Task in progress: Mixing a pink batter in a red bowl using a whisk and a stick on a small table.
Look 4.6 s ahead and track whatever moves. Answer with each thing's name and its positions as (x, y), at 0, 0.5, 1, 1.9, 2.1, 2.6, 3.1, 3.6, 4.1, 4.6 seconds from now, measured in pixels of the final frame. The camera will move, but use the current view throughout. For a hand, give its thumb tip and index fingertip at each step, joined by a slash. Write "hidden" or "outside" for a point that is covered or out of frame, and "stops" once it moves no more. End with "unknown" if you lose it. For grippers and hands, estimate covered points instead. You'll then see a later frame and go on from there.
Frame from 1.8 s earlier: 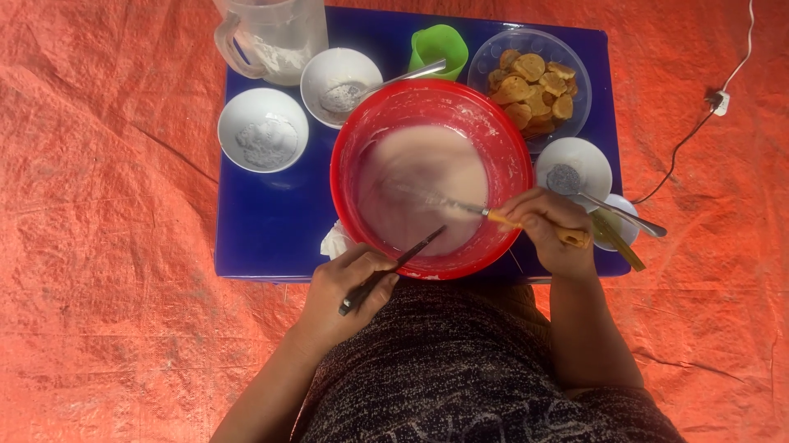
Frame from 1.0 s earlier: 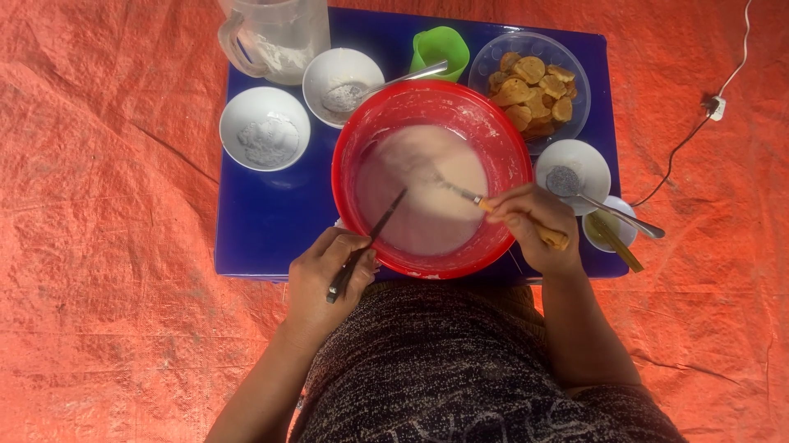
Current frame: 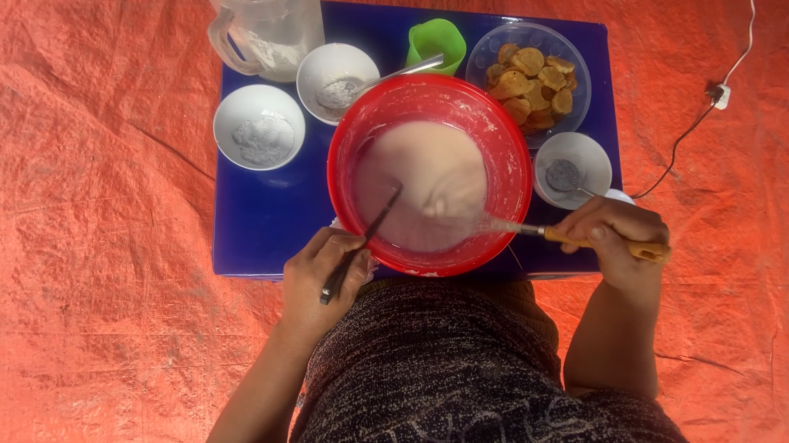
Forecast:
wire whisk with orange handle: (540, 231) (532, 209) (511, 178) (497, 177) (542, 201) (490, 186) (529, 184) (502, 219) (479, 183) (485, 188)
thin black-handled knife: (364, 244) (370, 247) (381, 253) (366, 241) (354, 231) (361, 239) (368, 244) (377, 264) (368, 244) (379, 253)
left hand: (366, 252)/(363, 244) (370, 256)/(367, 250) (385, 260)/(382, 257) (372, 247)/(367, 243) (358, 239)/(355, 234) (367, 247)/(364, 243) (373, 251)/(368, 246) (387, 267)/(384, 259) (374, 252)/(371, 247) (383, 259)/(379, 254)
right hand: (590, 219)/(571, 231) (575, 204)/(557, 214) (540, 177)/(528, 193) (510, 187)/(506, 195) (569, 193)/(556, 209) (517, 195)/(509, 204) (561, 180)/(546, 201) (542, 213)/(527, 228) (503, 196)/(497, 201) (510, 200)/(503, 206)

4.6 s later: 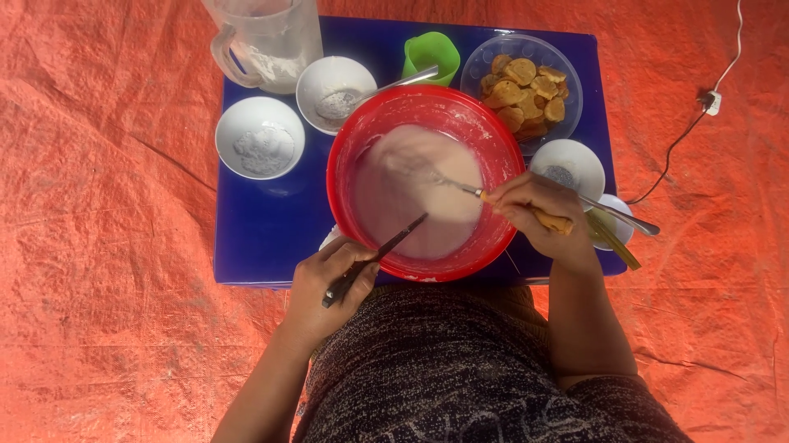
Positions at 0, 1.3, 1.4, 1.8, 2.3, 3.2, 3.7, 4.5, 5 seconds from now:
wire whisk with orange handle: (478, 193) (479, 184) (504, 184) (528, 207) (503, 191) (525, 224) (486, 218) (502, 229) (527, 221)
thin black-handled knife: (376, 258) (379, 264) (369, 257) (362, 247) (365, 254) (349, 245) (334, 255) (372, 273) (351, 247)
left hand: (380, 265)/(376, 260) (381, 271)/(379, 265) (373, 264)/(371, 259) (367, 256)/(361, 249) (371, 262)/(367, 256) (350, 252)/(350, 249) (335, 253)/(333, 254) (372, 275)/(371, 278) (357, 256)/(353, 251)
right hand: (503, 204)/(496, 211) (493, 204)/(492, 204) (512, 201)/(511, 203) (559, 210)/(546, 225) (525, 207)/(517, 212) (566, 217)/(549, 229) (520, 214)/(511, 226) (525, 225)/(518, 237) (549, 216)/(540, 232)

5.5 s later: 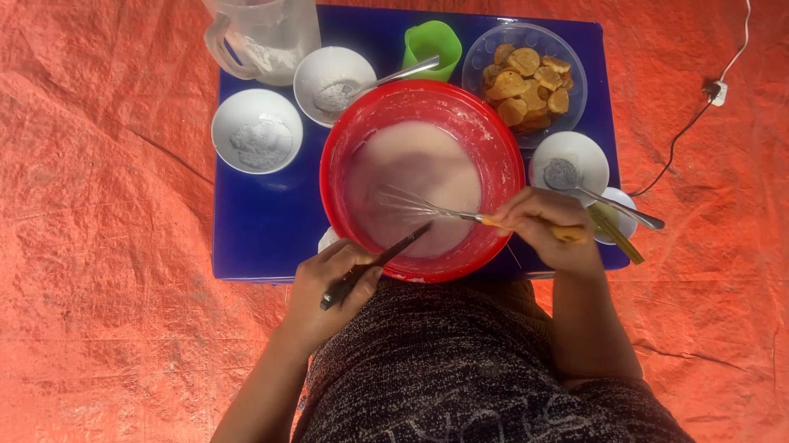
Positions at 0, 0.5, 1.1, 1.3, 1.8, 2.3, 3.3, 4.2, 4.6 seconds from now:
wire whisk with orange handle: (478, 218) (497, 225) (524, 231) (492, 200) (484, 217) (536, 226) (490, 230) (491, 194) (491, 188)
thin black-handled knife: (376, 263) (348, 237) (361, 257) (342, 238) (339, 252) (372, 249) (335, 249) (336, 231) (353, 251)
left hand: (381, 269)/(377, 267) (352, 241)/(347, 240) (363, 258)/(357, 263) (348, 245)/(343, 244) (341, 246)/(339, 254) (374, 251)/(372, 257) (339, 245)/(335, 250) (342, 232)/(336, 236) (356, 250)/(352, 255)
right hand: (513, 216)/(504, 227) (532, 222)/(523, 233) (563, 225)/(549, 239) (519, 206)/(513, 216) (515, 214)/(506, 226) (567, 224)/(553, 242) (521, 226)/(510, 239) (517, 203)/(507, 207) (517, 198)/(509, 203)

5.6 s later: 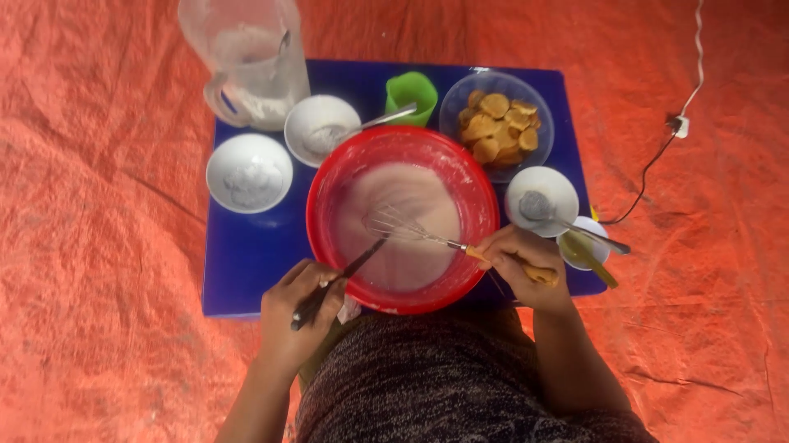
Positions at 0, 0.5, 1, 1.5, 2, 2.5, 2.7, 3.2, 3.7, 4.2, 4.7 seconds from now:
wire whisk with orange handle: (464, 247) (487, 233) (472, 233) (501, 243) (517, 250) (532, 256) (538, 258) (518, 268) (499, 272) (503, 234) (458, 227)
thin black-handled knife: (339, 279) (343, 278) (370, 279) (352, 282) (495, 274) (461, 259) (383, 260) (348, 279) (353, 279) (364, 285) (340, 264)
left hand: (345, 281)/(340, 282) (342, 285)/(341, 283) (367, 288)/(364, 285) (358, 285)/(353, 285) (503, 281)/(499, 275) (471, 271)/(471, 262) (393, 270)/(395, 265) (352, 280)/(352, 280) (355, 280)/(354, 284) (369, 291)/(367, 291) (344, 270)/(343, 272)
right hand: (493, 249)/(484, 257) (510, 240)/(498, 247) (497, 248)/(489, 248) (534, 250)/(522, 259) unknown

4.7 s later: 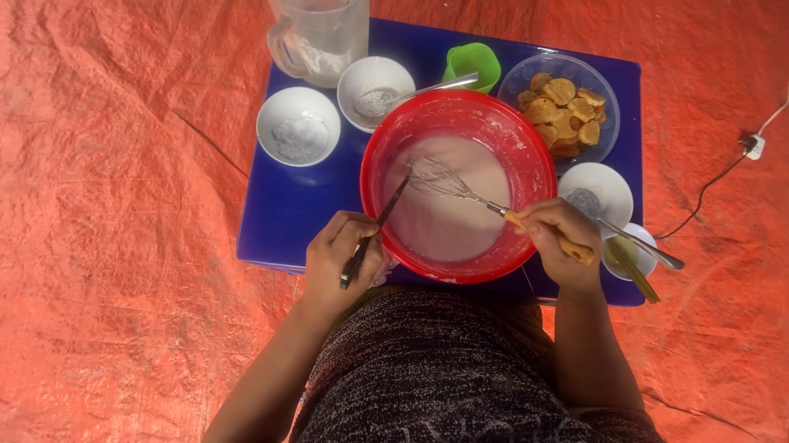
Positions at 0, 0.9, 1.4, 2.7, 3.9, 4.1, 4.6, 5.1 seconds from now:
wire whisk with orange handle: (503, 212) (555, 222) (523, 201) (567, 271) (493, 226) (502, 197) (546, 251) (545, 244)
thin black-handled knife: (376, 228) (396, 238) (378, 229) (411, 271) (366, 220) (370, 206) (387, 241) (375, 243)
left hand: (379, 234)/(378, 236) (402, 242)/(400, 242) (385, 236)/(382, 236) (411, 274)/(407, 277) (368, 221)/(367, 225) (373, 212)/(371, 214) (388, 240)/(389, 244) (377, 239)/(374, 247)
right hand: (525, 217)/(520, 224) (587, 221)/(569, 230) (545, 213)/(537, 221) (612, 266)/(592, 280) (522, 225)/(517, 234) (522, 205)/(519, 211) (593, 244)/(578, 261) (587, 242)/(570, 255)

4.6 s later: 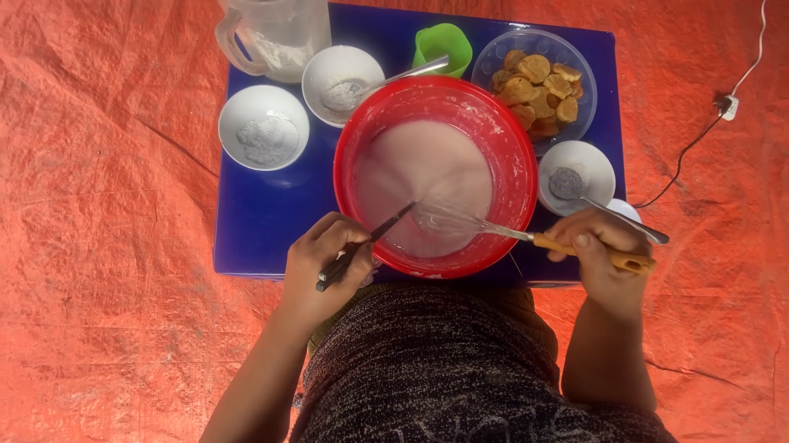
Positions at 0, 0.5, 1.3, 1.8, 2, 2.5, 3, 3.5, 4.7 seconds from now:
wire whisk with orange handle: (530, 237) (528, 230) (536, 200) (537, 197) (500, 211) (482, 202) (514, 199) (543, 220) (555, 227)
thin black-handled knife: (366, 242) (353, 246) (366, 231) (375, 238) (363, 231) (364, 238) (377, 235) (388, 252) (381, 248)
left hand: (367, 241)/(368, 245) (356, 242)/(353, 250) (361, 237)/(363, 238) (372, 240)/(373, 246) (365, 233)/(367, 238) (370, 240)/(368, 244) (383, 240)/(379, 244) (391, 248)/(388, 256) (388, 247)/(384, 254)
right hand: (576, 228)/(562, 245) (570, 225)/(554, 239) (576, 206)/(561, 211) (574, 198)/(561, 208) (535, 208)/(528, 220) (510, 203)/(504, 215) (527, 214)/(521, 216) (570, 224)/(555, 240) (581, 226)/(568, 242)

